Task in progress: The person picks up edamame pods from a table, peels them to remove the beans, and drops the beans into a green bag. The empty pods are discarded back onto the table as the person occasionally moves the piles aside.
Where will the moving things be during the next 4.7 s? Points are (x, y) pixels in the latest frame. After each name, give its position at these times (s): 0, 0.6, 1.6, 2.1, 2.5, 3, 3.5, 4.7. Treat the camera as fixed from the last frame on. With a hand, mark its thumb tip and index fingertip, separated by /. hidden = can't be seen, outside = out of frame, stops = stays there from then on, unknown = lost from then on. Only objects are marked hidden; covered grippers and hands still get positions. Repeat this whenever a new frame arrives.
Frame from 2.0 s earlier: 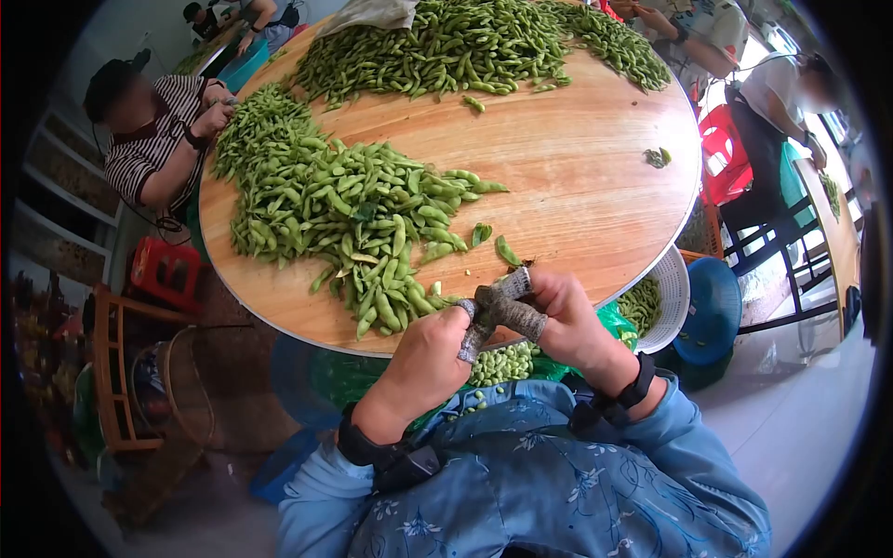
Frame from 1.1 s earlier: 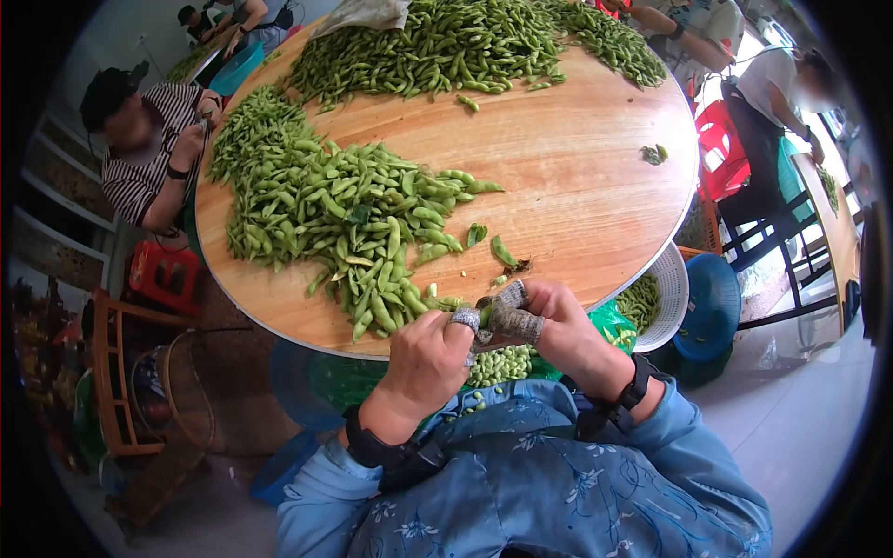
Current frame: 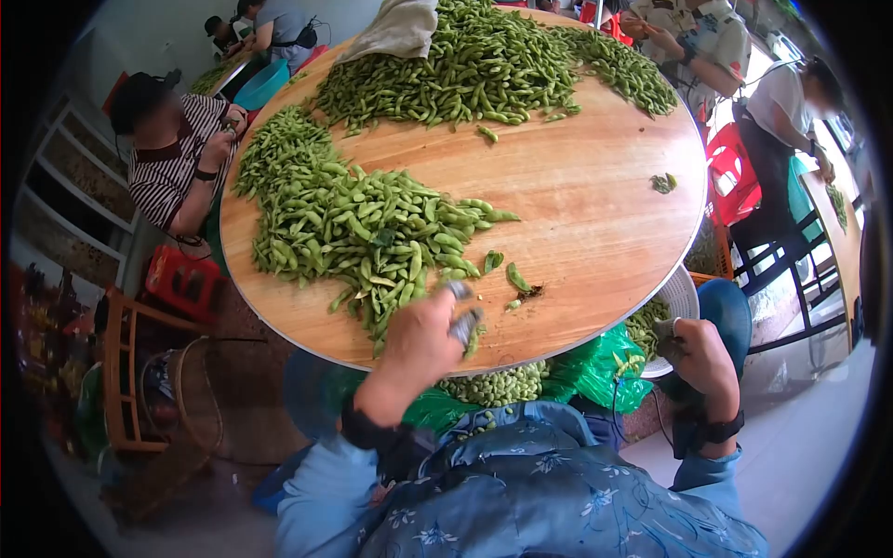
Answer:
green edamame pod: hidden (469, 285) (505, 319) (504, 325) (506, 341) (541, 387) (524, 368) hidden
left hand: (472, 317)/(461, 300) (455, 283)/(464, 273) (477, 350)/(485, 333) (477, 356)/(487, 346) (493, 353)/(497, 354) (513, 406)/(526, 399) (523, 389)/(529, 376) (425, 299)/(431, 294)
right hand: (668, 352)/(665, 334) (497, 329)/(488, 284) (522, 325)/(507, 333) (512, 327)/(502, 336) (512, 358)/(517, 348) (564, 394)/(567, 380) (536, 377)/(534, 370) (539, 344)/(527, 331)

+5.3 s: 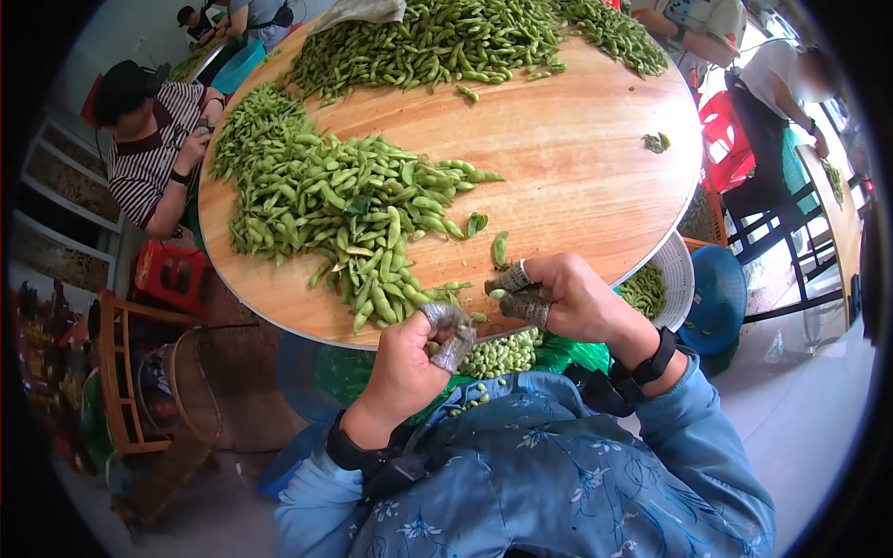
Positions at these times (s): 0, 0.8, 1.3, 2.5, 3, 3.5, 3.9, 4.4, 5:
curved green edamame pod: (500, 250) (572, 190) (582, 186) stops
yellow-green edamame pod: hidden hidden (444, 293) (491, 307) (478, 308) (474, 313) (475, 345) (599, 238) (599, 238)
left hand: (471, 339)/(463, 319) (501, 385)/(497, 376) (424, 317)/(422, 292) (475, 328)/(480, 334) (472, 330)/(471, 316) (464, 325)/(467, 311) (470, 357)/(475, 337) (458, 320)/(446, 317) (409, 306)/(413, 290)
right hand: (506, 307)/(502, 296) (580, 232)/(568, 215) (485, 288)/(480, 278) (506, 318)/(488, 314) (495, 301)/(480, 305) (492, 334)/(491, 322) (509, 360)/(506, 350) (551, 290)/(544, 266) (494, 330)/(473, 311)

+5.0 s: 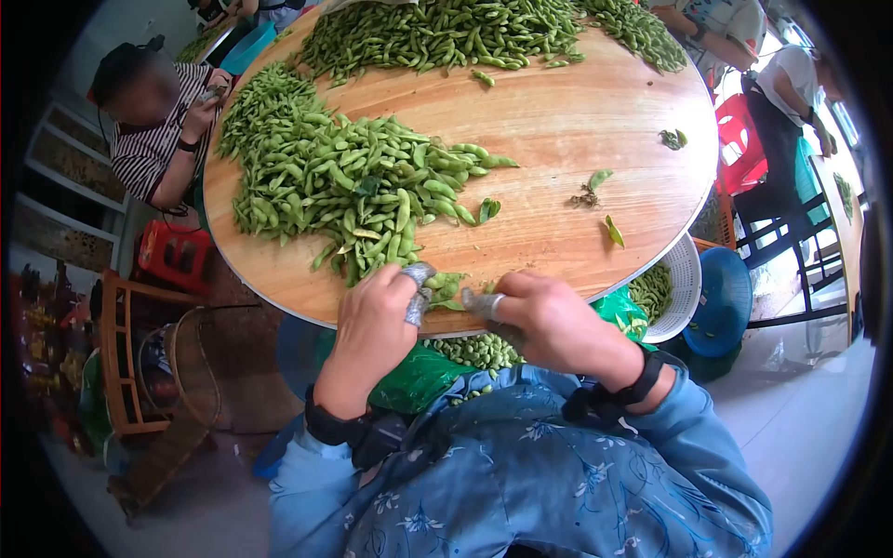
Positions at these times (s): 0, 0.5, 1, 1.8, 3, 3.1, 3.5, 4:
green edamame pod: hidden (462, 262) (481, 281) (472, 293) (471, 310) (467, 317) (564, 254) (578, 244)
left hand: (416, 292)/(421, 275) (452, 283)/(453, 270) (458, 306)/(463, 283) (452, 289)/(471, 296) (476, 323)/(485, 316) (474, 326)/(486, 323) (477, 366)/(487, 342) (459, 289)/(453, 282)
right hand: (504, 320)/(482, 300) (494, 280)/(478, 256) (497, 287)/(482, 289) (494, 306)/(482, 296) (499, 332)/(500, 318) (499, 334)/(499, 322) (577, 256)/(577, 235) (499, 285)/(491, 280)

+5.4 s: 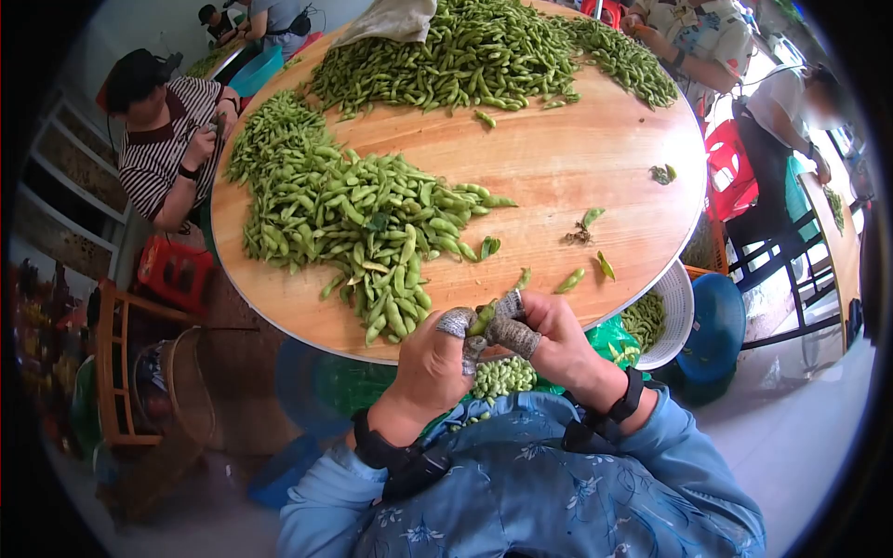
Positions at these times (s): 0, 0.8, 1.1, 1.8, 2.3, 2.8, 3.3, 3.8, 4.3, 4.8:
green edamame pod: (483, 318) (525, 338) (577, 267) (607, 266) (607, 266) (607, 266) (607, 266) (607, 266) (607, 266) hidden
green edamame pod: hidden (450, 322) (454, 319) (457, 349) (490, 320) (498, 323) (485, 337) (555, 300) (583, 254) (583, 254)
small green edamame pod: hidden (450, 339) (450, 339) (450, 339) (450, 339) (450, 339) (450, 339) (450, 339) (450, 339) (606, 255)
left hand: (471, 344)/(473, 316) (480, 387)/(490, 373) (449, 325)/(441, 312) (454, 319)/(475, 337) (488, 343)/(488, 333) (467, 352)/(472, 340) (472, 340)/(479, 345) (481, 393)/(491, 383) (458, 342)/(462, 327) (441, 327)/(434, 316)
right hand: (490, 326)/(482, 328) (537, 352)/(528, 337) (563, 300)/(564, 279) (509, 324)/(497, 294) (512, 330)/(493, 329) (509, 327)/(498, 332) (497, 356)/(497, 345) (565, 308)/(561, 295) (517, 348)/(505, 309) (604, 268)/(605, 240)

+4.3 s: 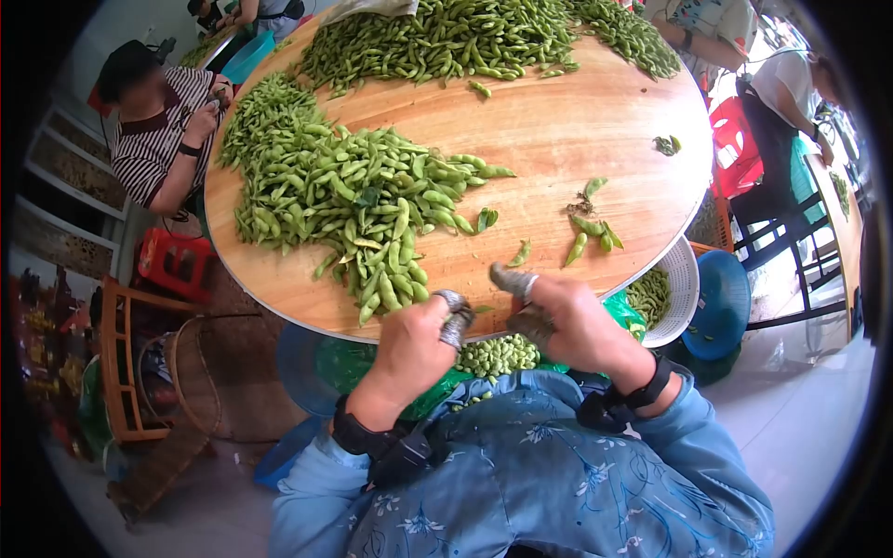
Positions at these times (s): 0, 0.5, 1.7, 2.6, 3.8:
small green edamame pod: (481, 310) (610, 227) (621, 220) stops
green edamame pod: hidden hidden (470, 307) (485, 292) (491, 301)
left hand: (454, 320)/(459, 303) (436, 304)/(428, 293) (452, 316)/(446, 309) (484, 323)/(486, 311) (473, 317)/(477, 325)
right hand: (516, 326)/(502, 284) (608, 240)/(609, 210) (527, 300)/(523, 282) (518, 287)/(503, 268) (514, 304)/(501, 303)

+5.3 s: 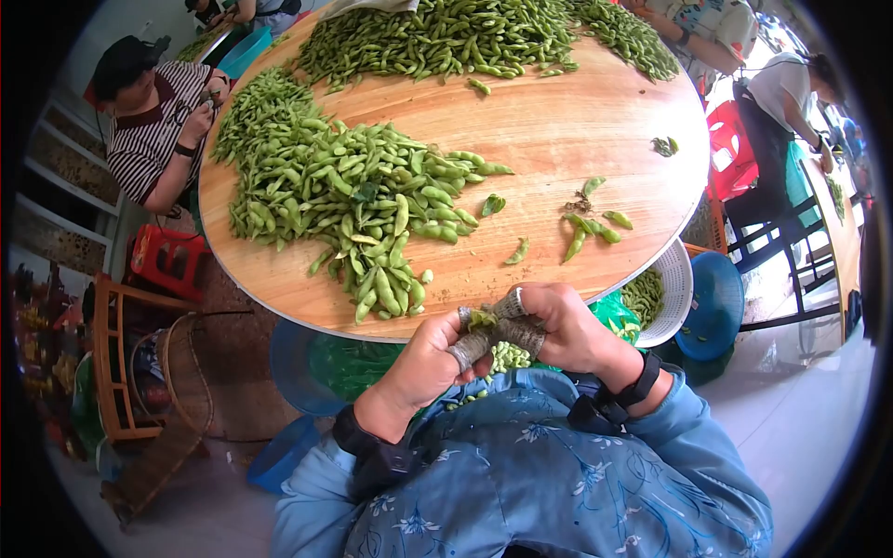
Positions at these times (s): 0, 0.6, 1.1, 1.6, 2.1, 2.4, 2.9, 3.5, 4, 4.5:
thin green edamame pod: (518, 252) (518, 252) (539, 232) hidden hidden hidden hidden hidden hidden hidden
green edamame pod: (481, 319) (605, 212) stops
green edamame pod: hidden hidden hidden hidden (433, 250) (439, 247) (490, 279) (490, 280) (494, 288) (486, 286)
left hand: (482, 345)/(497, 332) (439, 288)/(428, 287) (475, 393)/(480, 380) (446, 330)/(448, 319) (449, 265)/(424, 258) (444, 256)/(424, 259) (476, 301)/(474, 280) (456, 321)/(462, 302) (458, 322)/(461, 313) (483, 309)/(483, 298)
right hand: (502, 336)/(506, 325) (586, 259)/(585, 242) (566, 248)/(558, 228) (492, 256)/(487, 245) (521, 276)/(519, 264) (515, 284)/(514, 272) (503, 270)/(487, 257) (515, 283)/(498, 283) (506, 287)/(499, 289) (509, 284)/(494, 278)

